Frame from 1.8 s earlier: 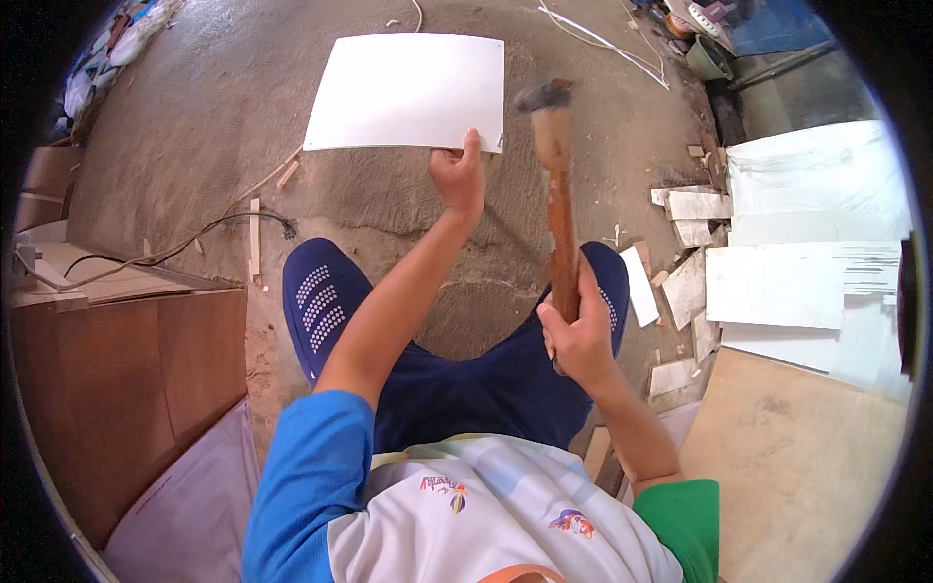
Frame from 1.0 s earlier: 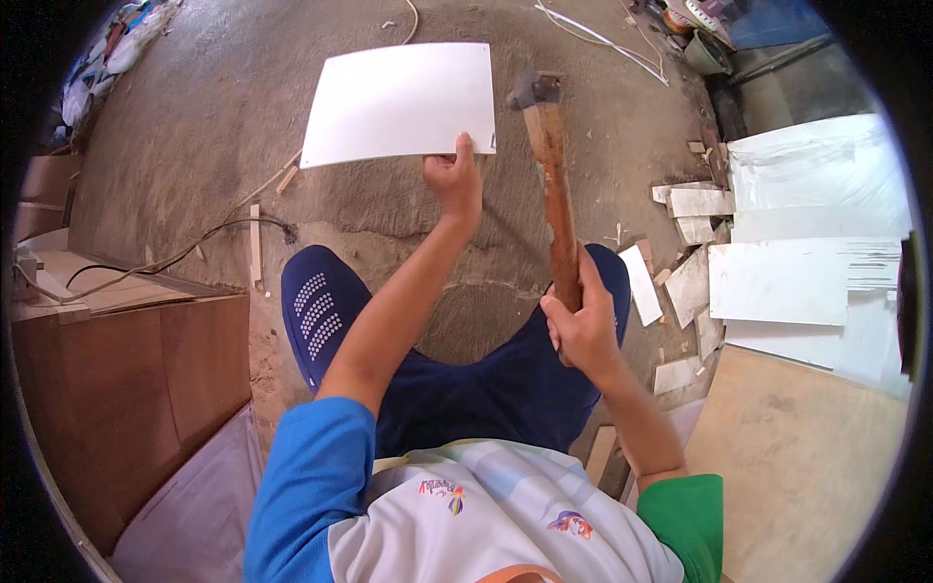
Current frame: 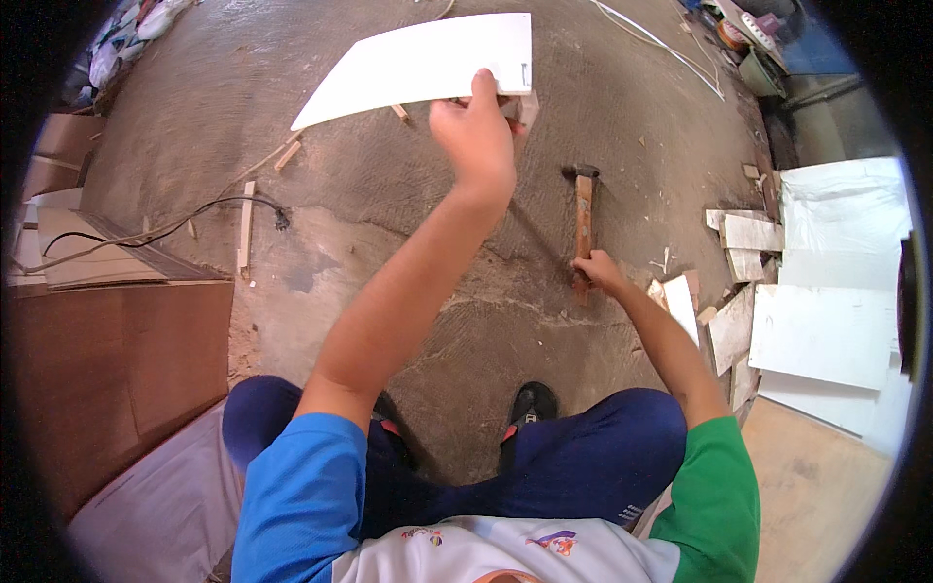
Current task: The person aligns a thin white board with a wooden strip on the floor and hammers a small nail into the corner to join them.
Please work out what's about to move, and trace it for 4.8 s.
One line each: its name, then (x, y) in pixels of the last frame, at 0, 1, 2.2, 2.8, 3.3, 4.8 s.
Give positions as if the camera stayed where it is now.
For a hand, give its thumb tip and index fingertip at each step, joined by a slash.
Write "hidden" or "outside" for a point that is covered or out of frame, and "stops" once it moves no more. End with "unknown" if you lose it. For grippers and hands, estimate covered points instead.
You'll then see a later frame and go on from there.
thin white board: (426, 64) (386, 107) (392, 138) (373, 94) (376, 94) (361, 104)
wooden-handled hammer: (585, 226) (552, 263) stops
long pale wooden strip: (522, 128) (519, 225) (474, 261) stops
left hand: (488, 74)/(485, 81) (439, 78)/(447, 75) (450, 122)/(461, 128) (441, 116)/(425, 108) (442, 116)/(421, 108) (440, 118)/(415, 110)
right hand: (574, 262)/(579, 266) (486, 95)/(490, 92) (482, 136)/(472, 108) (479, 122)/(477, 114) stops

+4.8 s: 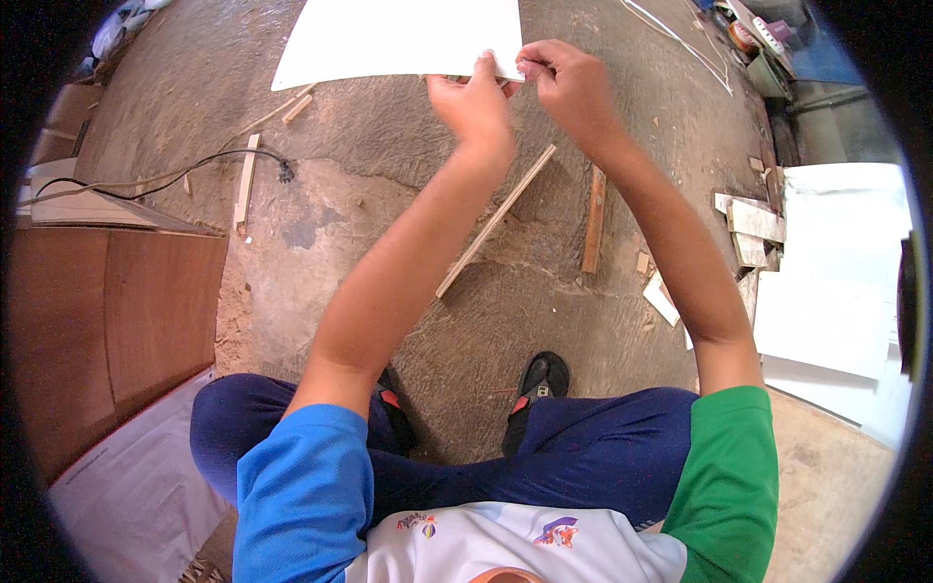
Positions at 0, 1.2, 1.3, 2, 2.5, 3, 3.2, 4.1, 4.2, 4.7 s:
thin white board: (405, 35) (425, 44) (427, 45) (440, 95) (452, 113) (454, 134) (456, 140) (471, 148) stops
wooden-handled hammer: (595, 206) (595, 206) (595, 206) (595, 206) (595, 206) (601, 192) (599, 210) (563, 249) (562, 252) (558, 255)
left hand: (488, 56)/(460, 49) (486, 50)/(470, 50) (486, 52)/(470, 51) (493, 97)/(479, 98) (498, 129)/(493, 135) (493, 164)/(494, 169) (500, 174)/(499, 178) (517, 194)/(507, 197) stops
right hand: (529, 63)/(527, 56) (528, 76)/(521, 56) (527, 81)/(520, 56) (522, 115)/(513, 88) (547, 158)/(556, 132) (586, 214)/(595, 206) (583, 240)/(596, 223) (557, 297)/(575, 268) stops

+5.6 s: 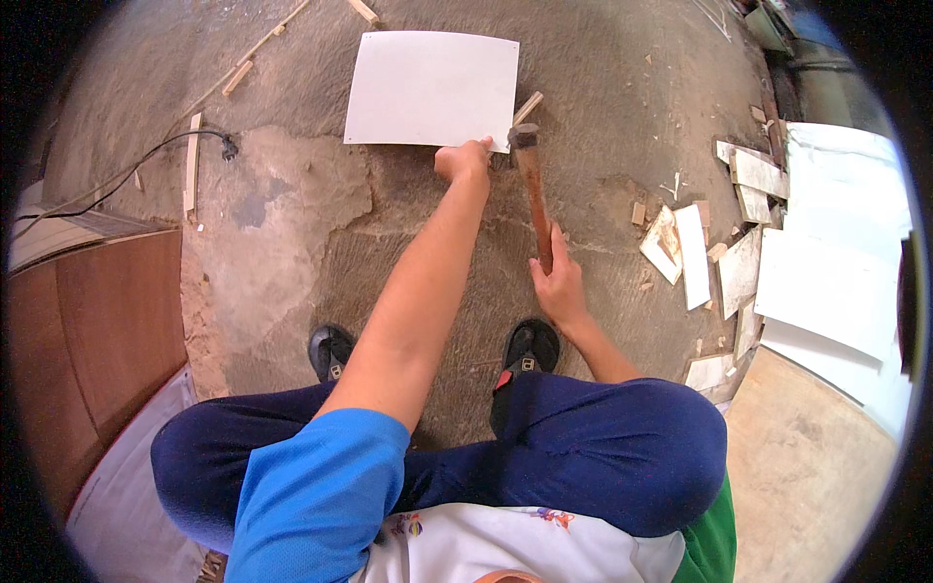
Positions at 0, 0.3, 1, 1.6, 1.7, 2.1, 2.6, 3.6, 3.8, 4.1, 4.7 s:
wooden-handled hammer: (538, 211) (558, 197) (564, 190) (564, 190) (564, 190) (569, 185) (573, 210) (559, 217) (550, 220) (542, 229) (544, 229)
right hand: (536, 262)/(557, 222) (545, 243)/(561, 217) (512, 147)/(513, 135) (514, 152)/(523, 141) (530, 157)/(550, 142) (554, 199)/(574, 188) (557, 241)/(581, 205) (547, 251)/(574, 208) (545, 250)/(569, 206) (537, 261)/(558, 214) (542, 265)/(562, 216)

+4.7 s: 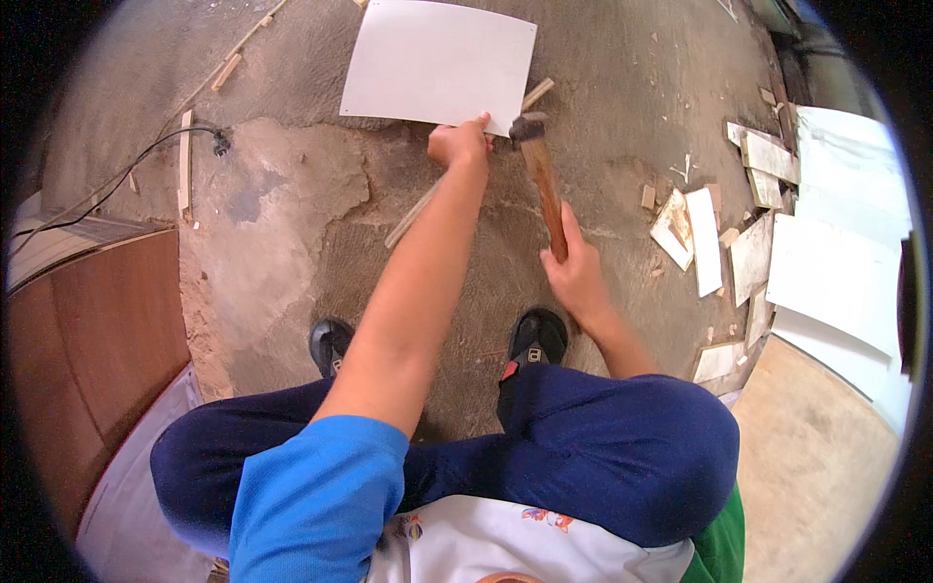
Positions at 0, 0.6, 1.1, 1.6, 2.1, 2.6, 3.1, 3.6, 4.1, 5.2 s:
thin white board: (439, 63) (436, 66) (435, 67) (438, 71) (441, 64) (430, 68) (433, 66) (436, 54) (436, 58) (421, 38)
wooden-handled hammer: (551, 213) (565, 198) (568, 191) (564, 191) (557, 204) (560, 196) (588, 177) (579, 178) stops
long pale wooden strip: (417, 211) (417, 211) (417, 211) (417, 211) (417, 211) (417, 211) (417, 211) (417, 211) (417, 211) (487, 180)
left hand: (488, 118)/(476, 127) (486, 119)/(476, 127) (484, 116)/(476, 125) (485, 116)/(476, 125) (484, 117)/(473, 124) (483, 116)/(473, 124) (480, 104)/(469, 110) (477, 78)/(470, 86) (486, 84)/(481, 90) (473, 53)/(470, 56)
right hand: (550, 250)/(570, 199) (561, 235)/(581, 182) (560, 233)/(581, 176) (557, 226)/(578, 172) (558, 233)/(572, 175) (562, 237)/(578, 180) (571, 189)/(581, 168) (573, 133)/(581, 114) (536, 112)/(532, 94) (510, 96)/(533, 86)

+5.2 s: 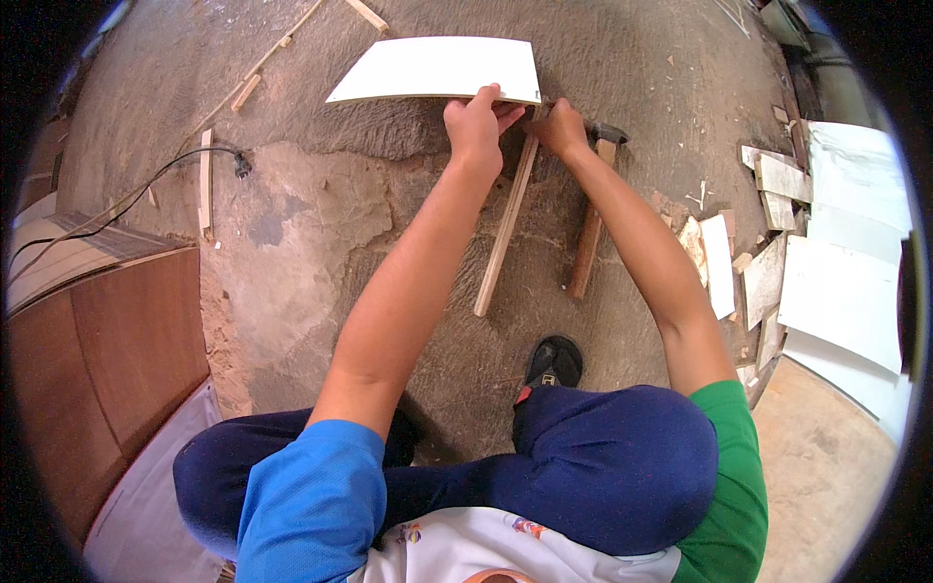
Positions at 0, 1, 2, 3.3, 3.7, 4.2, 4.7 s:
thin white board: (442, 69) outside outside outside outside outside outside
long pale wooden strip: (509, 216) (518, 42) (535, 47) (536, 56) (537, 53) (526, 54) (523, 53)
left hand: (494, 85)/(490, 88) outside outside outside outside outside outside
right hand: (529, 124)/(552, 112) outside outside outside outside outside outside

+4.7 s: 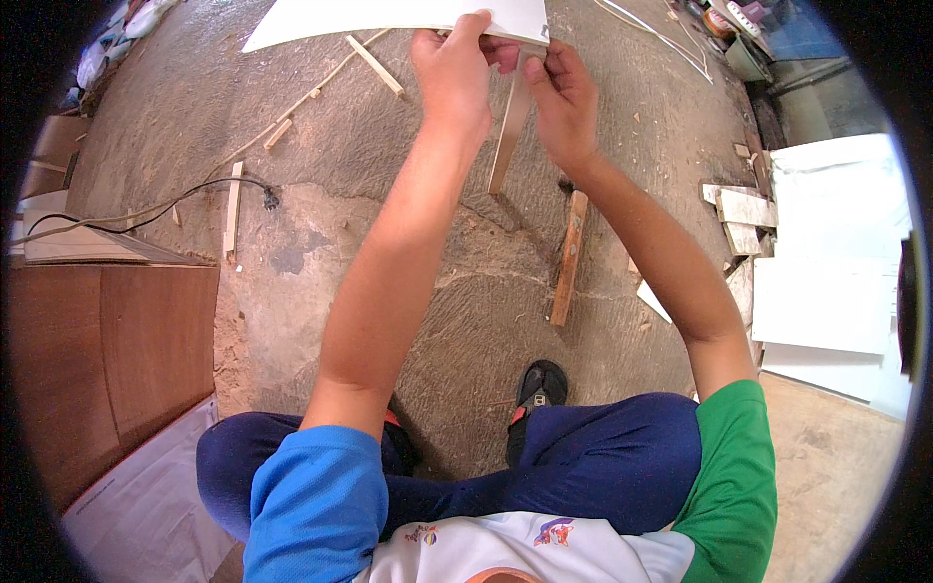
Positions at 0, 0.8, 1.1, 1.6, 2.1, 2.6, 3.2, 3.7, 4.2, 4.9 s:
thin white board: (408, 12) (411, 15) outside outside outside outside outside outside outside (428, 4)
long pale wooden strip: (510, 127) (510, 128) (512, 126) (519, 127) (517, 127) (520, 126) (521, 127) (521, 127) (522, 143) (512, 158)
right hand: (528, 62)/(524, 43) (526, 57)/(522, 43) (525, 60)/(524, 46) (523, 69)/(527, 50) (524, 67)/(526, 50) (532, 65)/(530, 50) (533, 65)/(533, 48) (539, 62)/(538, 47) (550, 53)/(539, 48) (538, 56)/(525, 50)

